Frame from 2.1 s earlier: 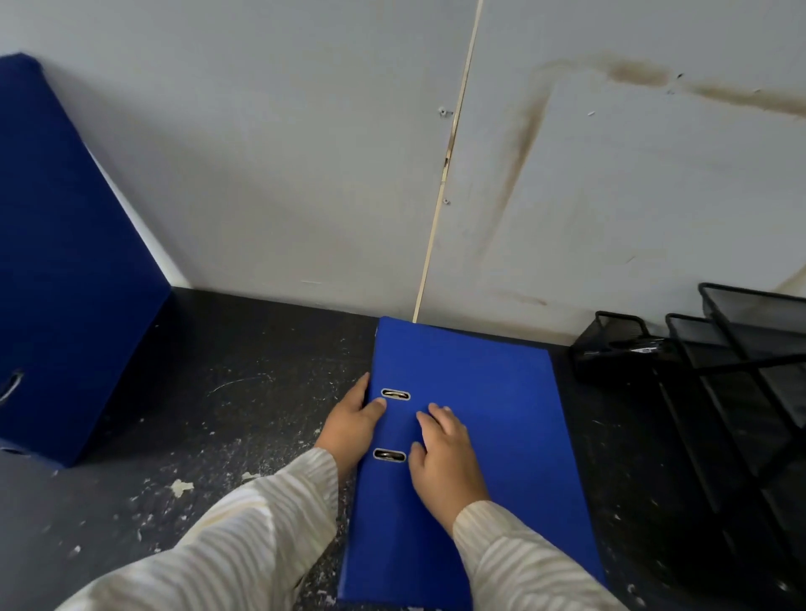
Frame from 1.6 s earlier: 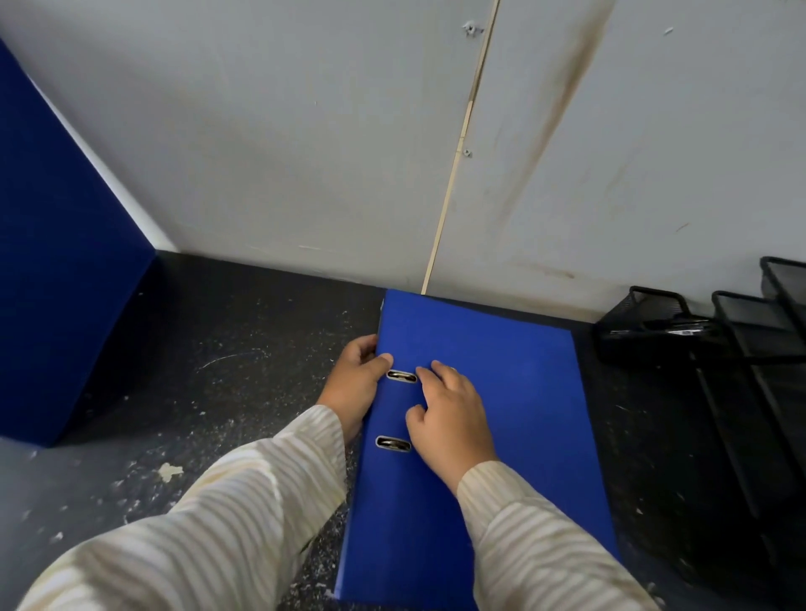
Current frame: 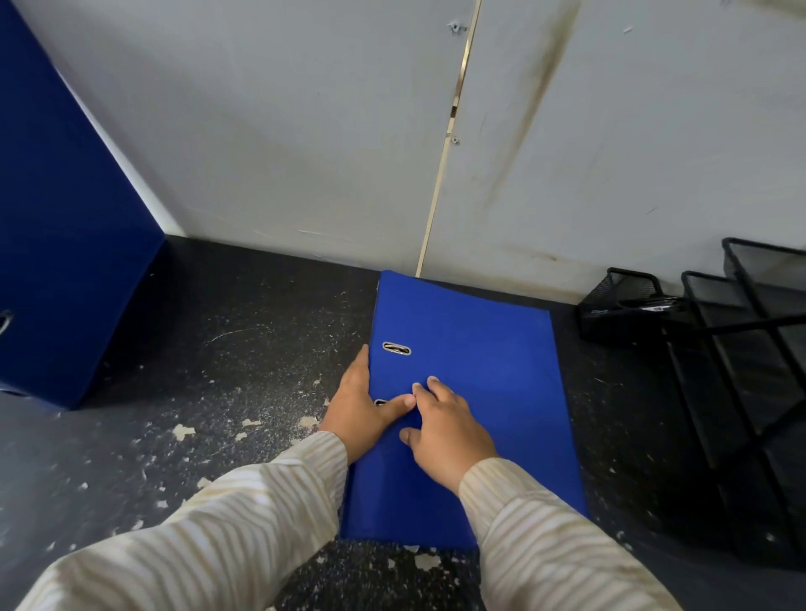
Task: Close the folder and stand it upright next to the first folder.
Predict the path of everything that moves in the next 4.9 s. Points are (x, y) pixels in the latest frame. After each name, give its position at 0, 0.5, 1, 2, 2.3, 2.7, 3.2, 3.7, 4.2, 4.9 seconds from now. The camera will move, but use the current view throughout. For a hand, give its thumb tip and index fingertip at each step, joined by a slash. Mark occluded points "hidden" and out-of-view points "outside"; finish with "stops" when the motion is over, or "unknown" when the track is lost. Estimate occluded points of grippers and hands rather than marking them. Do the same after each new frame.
left hand: (413, 394)/(377, 339) (403, 397)/(390, 351) (396, 339)/(385, 349) (411, 399)/(387, 350) (406, 402)/(380, 354) (406, 393)/(368, 360) (406, 340)/(362, 345) (413, 365)/(372, 346) (408, 403)/(371, 341) (398, 397)/(372, 353)
right hand: (402, 424)/(415, 377) (402, 423)/(417, 377) (399, 419)/(416, 378) (404, 413)/(436, 368) (407, 418)/(436, 381) stops

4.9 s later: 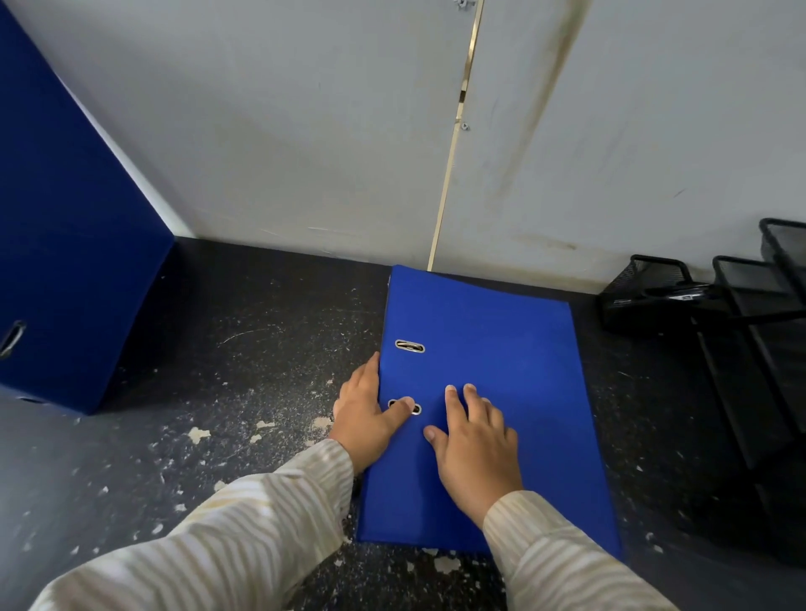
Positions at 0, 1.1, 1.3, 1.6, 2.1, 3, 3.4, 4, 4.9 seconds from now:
blue lever-arch binder with white spine label: (484, 406) (483, 407) (483, 409) (485, 409) (492, 418) (500, 461) (460, 465) outside hidden
left hand: (412, 396)/(385, 351) (387, 351)/(386, 364) (408, 377)/(378, 384) (414, 358)/(408, 376) (410, 378)/(418, 389) (401, 471)/(396, 431) (372, 539)/(360, 445) outside/(337, 560) unknown
right hand: (429, 420)/(451, 380) (433, 418)/(449, 387) (431, 417)/(450, 386) (429, 416)/(452, 385) (432, 424)/(460, 388) (364, 555)/(434, 447) (346, 577)/(433, 480) outside/(471, 609) unknown

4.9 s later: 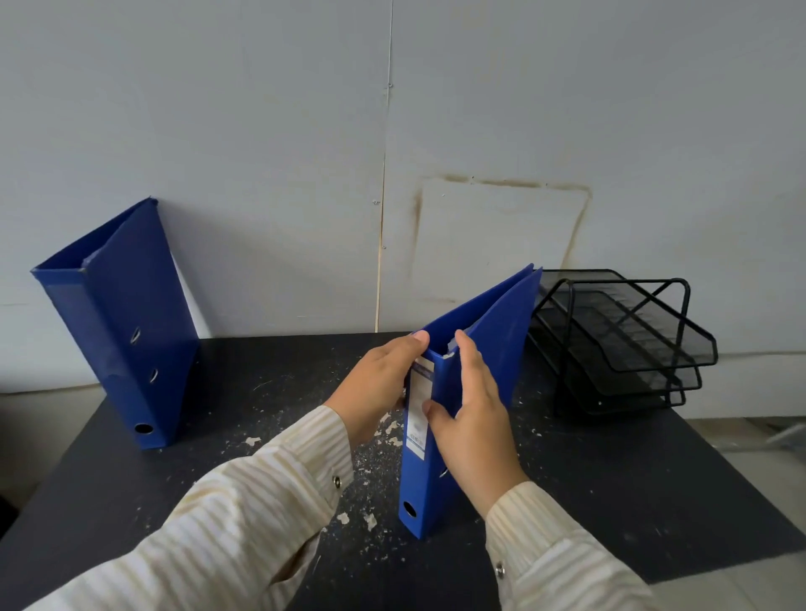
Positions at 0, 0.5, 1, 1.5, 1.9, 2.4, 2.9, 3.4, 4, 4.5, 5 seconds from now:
blue lever-arch binder with white spine label: (460, 391) (446, 390) (443, 387) (414, 389) (340, 382) (205, 347) (170, 338) (135, 325) (124, 318) (123, 308) (126, 306)
left hand: (423, 331)/(445, 345) (453, 369)/(439, 334) (451, 441)/(429, 380) (426, 459)/(413, 417) (351, 446)/(333, 401) (205, 401)/(185, 360) (164, 387)/(148, 347) (123, 352)/(126, 322) (78, 283)/(91, 266) (78, 284)/(88, 275) (81, 287)/(88, 277)
right hand: (426, 396)/(458, 328) (449, 400)/(464, 329) (431, 445)/(439, 381) (416, 460)/(422, 392) (341, 454)/(345, 385) (196, 410)/(213, 351) (156, 396)/(174, 342) (138, 335)/(118, 267) (130, 321)/(117, 283) (125, 305)/(119, 271) (130, 301)/(122, 268)

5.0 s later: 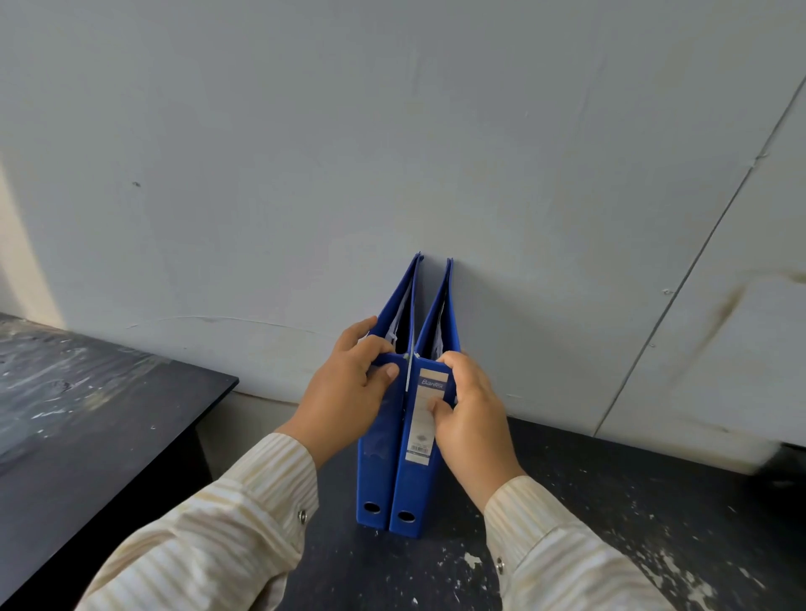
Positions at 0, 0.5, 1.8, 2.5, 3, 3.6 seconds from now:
left hand: (390, 365)/(397, 356) (391, 366)/(394, 356) (392, 366)/(397, 354) (396, 368)/(398, 355) (397, 372)/(399, 342) (400, 378)/(398, 338)
right hand: (431, 393)/(434, 355) (429, 390)/(432, 356) (429, 393)/(434, 354) (430, 393)/(436, 348) (431, 398)/(441, 335) (430, 402)/(467, 339)

